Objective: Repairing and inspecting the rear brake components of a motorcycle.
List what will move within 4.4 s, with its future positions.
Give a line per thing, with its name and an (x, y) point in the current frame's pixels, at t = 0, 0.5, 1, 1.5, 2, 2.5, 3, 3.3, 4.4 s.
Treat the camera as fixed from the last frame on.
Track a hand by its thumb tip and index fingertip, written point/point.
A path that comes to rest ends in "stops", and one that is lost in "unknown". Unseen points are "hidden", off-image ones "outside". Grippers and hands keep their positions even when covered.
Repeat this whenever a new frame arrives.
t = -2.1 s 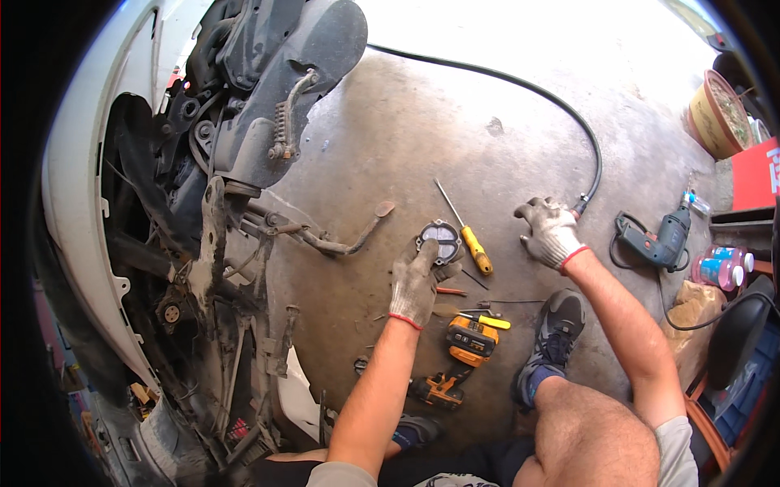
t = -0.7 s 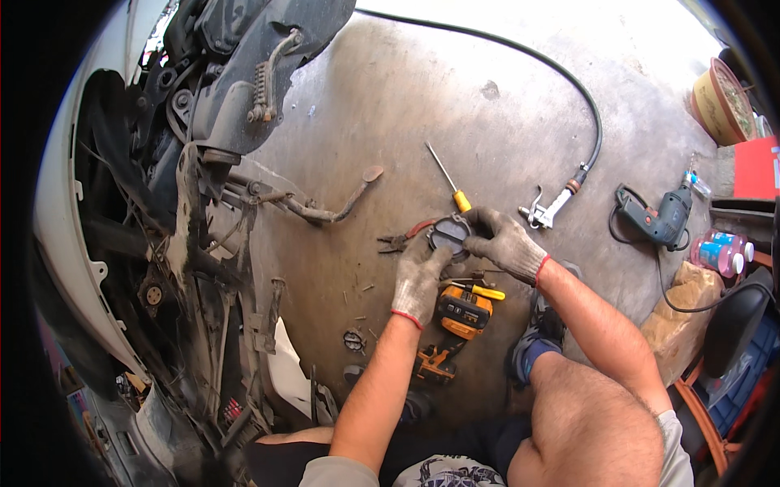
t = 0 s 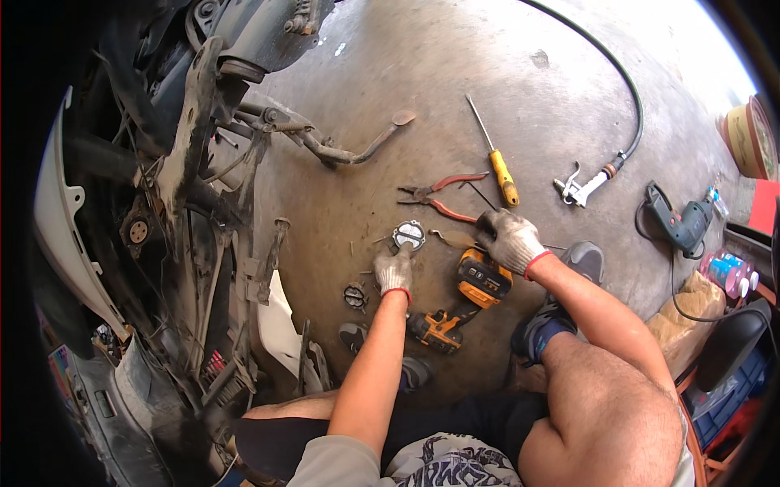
translucent round diaphragm gasket: (458, 240) (455, 232) (463, 223) (465, 227) (463, 227) (467, 230) (473, 237) (476, 238) (471, 229)
left hand: (409, 244)/(400, 237) (424, 230)/(437, 229) (450, 233)/(455, 235) (455, 239)/(457, 242) (454, 239)/(456, 242) (458, 241)/(460, 245) (462, 246)/(461, 246) (465, 247)/(464, 253) (464, 237)/(464, 246)
right hand: (481, 234)/(484, 225) (475, 228)/(475, 227) (456, 236)/(455, 225) (465, 224)/(468, 218) (467, 218)/(469, 219) (470, 215)/(471, 219) (468, 219)/(471, 221) (470, 219)/(475, 220) (474, 212)/(478, 219)

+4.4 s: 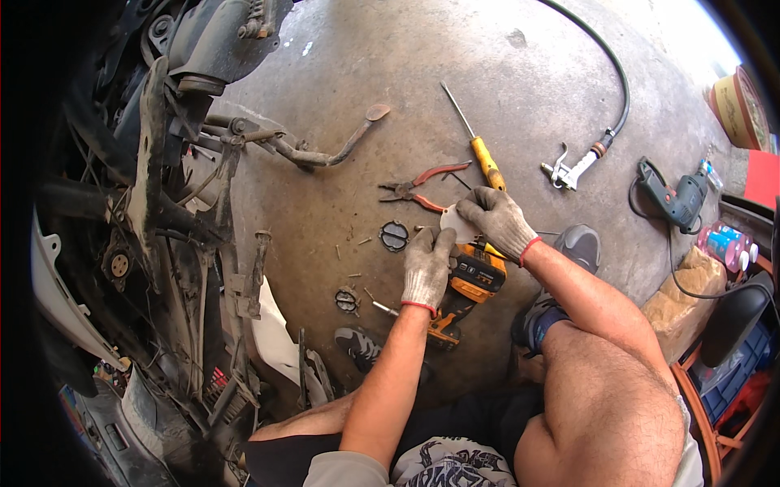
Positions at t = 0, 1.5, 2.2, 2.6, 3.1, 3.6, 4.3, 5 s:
left hand: (453, 231)/(454, 241) (444, 230)/(448, 237) (434, 223)/(443, 227) (443, 228)/(446, 231) (454, 235)/(453, 236) (457, 239)/(456, 246) (443, 231)/(450, 233) (436, 230)/(440, 232)
right hand: (460, 204)/(466, 211) (464, 209)/(469, 207) (467, 208)/(464, 206) (462, 216)/(467, 219) (455, 228)/(463, 218) (453, 222)/(461, 221) (461, 212)/(465, 217) (459, 223)/(460, 220)

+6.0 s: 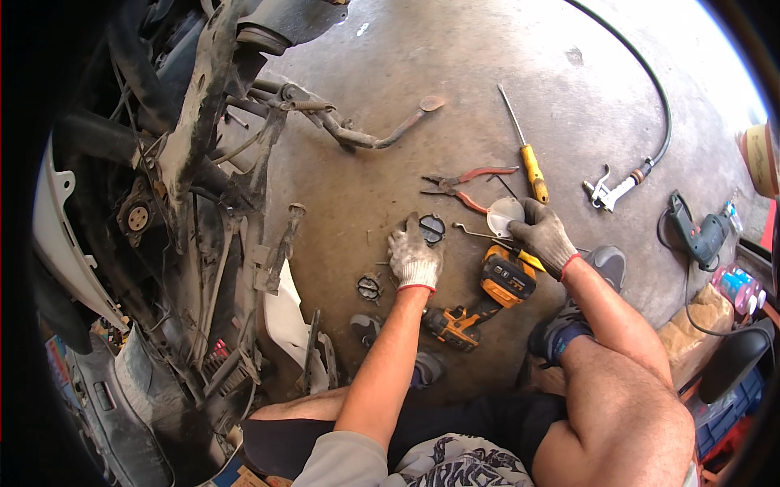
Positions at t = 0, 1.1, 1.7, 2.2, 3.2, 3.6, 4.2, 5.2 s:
round black pump housing: (430, 229) (437, 226) (513, 321) (422, 349) (438, 399) (434, 408) (428, 364) (446, 357)
translucent round diaphragm gasket: (505, 217) (522, 193) (698, 175) (586, 230) (582, 313) (530, 331) (489, 310) (584, 232)
left hand: (442, 242)/(412, 215) (461, 231)/(447, 213) (565, 317)/(541, 254) (469, 336)/(468, 272) (476, 380)/(485, 308) (479, 386)/(499, 313) (479, 341)/(467, 283) (480, 341)/(479, 282)
right hand: (512, 225)/(510, 211) (534, 199)/(531, 180) (736, 204)/(718, 138) (618, 254)/(623, 195) (608, 299)/(596, 310) (567, 315)/(541, 341) (557, 289)/(502, 255) (631, 246)/(627, 203)

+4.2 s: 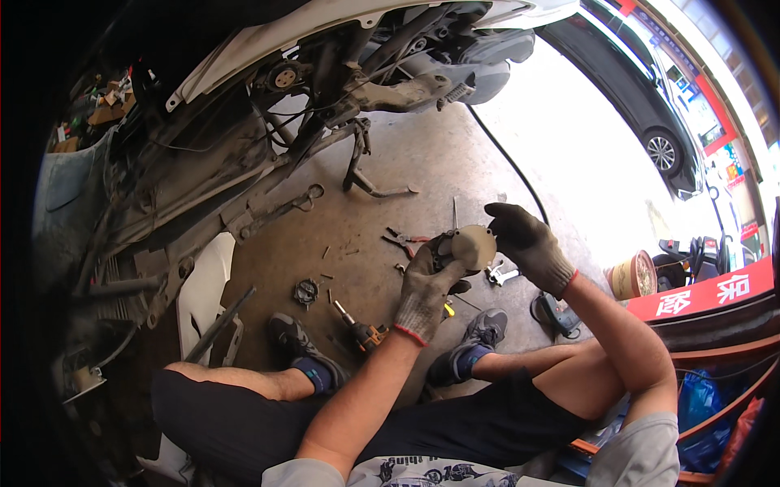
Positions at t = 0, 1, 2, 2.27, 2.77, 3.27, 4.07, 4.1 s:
round black pump housing: (453, 252) (458, 254) (465, 260) (468, 261) (469, 264) stops
translucent round diaphragm gasket: (473, 247) (516, 216) (495, 248) (485, 257) (483, 263) (483, 265) (480, 270) (481, 270)
left hand: (467, 262)/(460, 238) (459, 272)/(461, 244) (453, 284)/(472, 247) (459, 289)/(477, 260) (459, 289)/(475, 257) (457, 287)/(473, 256) (465, 290)/(482, 261) (466, 289)/(482, 262)
right hand: (501, 246)/(486, 219) (533, 213)/(530, 210) (513, 237)/(505, 230) (502, 244)/(494, 236) (499, 250)/(489, 242) (500, 250)/(494, 242) (489, 252)/(485, 244) (488, 252)/(484, 244)

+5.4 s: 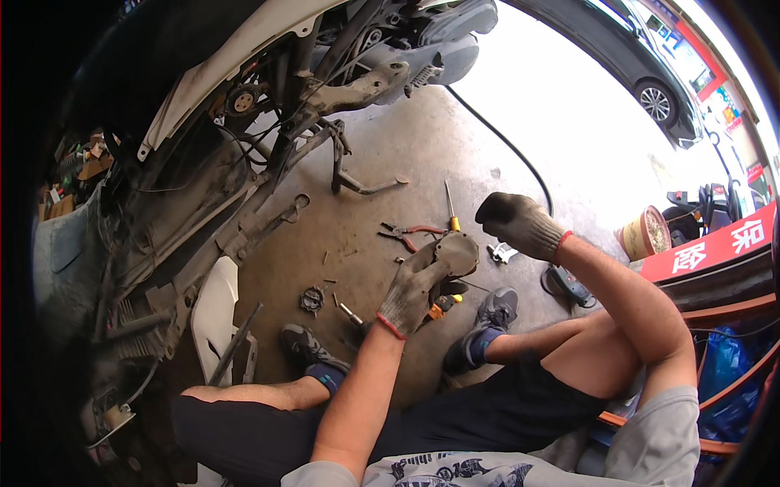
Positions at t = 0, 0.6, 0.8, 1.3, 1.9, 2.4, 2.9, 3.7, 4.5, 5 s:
round black pump housing: (456, 253) (453, 255) (451, 254) (447, 250) (444, 246) (440, 245) (441, 244) (441, 243) (446, 245) (453, 240)
translucent round diaphragm gasket: (457, 254) (458, 258) (457, 257) (462, 250) (464, 243) (467, 239) (468, 236) (471, 229) (471, 216) (454, 227)
left hand: (447, 262)/(460, 246) (452, 261)/(459, 245) (449, 258)/(455, 242) (448, 256)/(453, 237) (446, 256)/(449, 232) (444, 259)/(448, 231) (445, 258)/(446, 231) (443, 255)/(443, 230) (447, 256)/(451, 232) (454, 248)/(458, 226)
right hand: (484, 223)/(482, 218) (475, 244)/(479, 238) (475, 245)/(477, 239) (480, 240)/(476, 235) (482, 236)/(481, 233) (486, 230)/(483, 229) (487, 229)/(486, 227) (487, 219)/(489, 216) (491, 209)/(492, 201) (482, 226)/(479, 223)

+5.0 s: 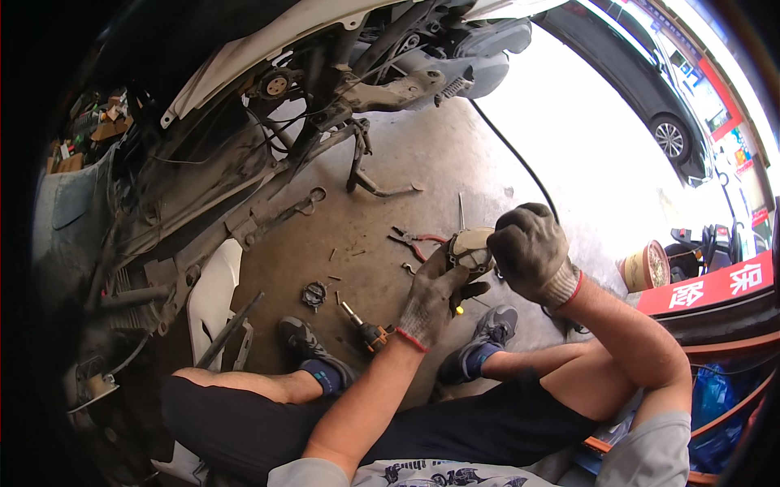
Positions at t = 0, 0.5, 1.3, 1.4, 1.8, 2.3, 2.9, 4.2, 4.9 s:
round black pump housing: (469, 253) (462, 246) (463, 248) (464, 248) (464, 248) (467, 254) (486, 269) (484, 265) (474, 261)
translucent round diaphragm gasket: (474, 241) (464, 242) (466, 245) (466, 245) (467, 245) (488, 240) (491, 266) (484, 264) (476, 260)
left hand: (471, 261)/(475, 240) (464, 259)/(468, 232) (462, 271)/(469, 233) (461, 273)/(469, 233) (460, 272)/(470, 233) (457, 278)/(469, 240) (476, 290)/(488, 254) (480, 274)/(485, 254) (473, 271)/(481, 252)
right hand: (501, 243)/(499, 240) (484, 268)/(483, 258) (488, 267)/(486, 262) (488, 268)/(486, 262) (489, 268)/(486, 263) (513, 225)/(507, 225) (497, 238)/(492, 235) (505, 226)/(501, 221) (498, 257)/(495, 260)

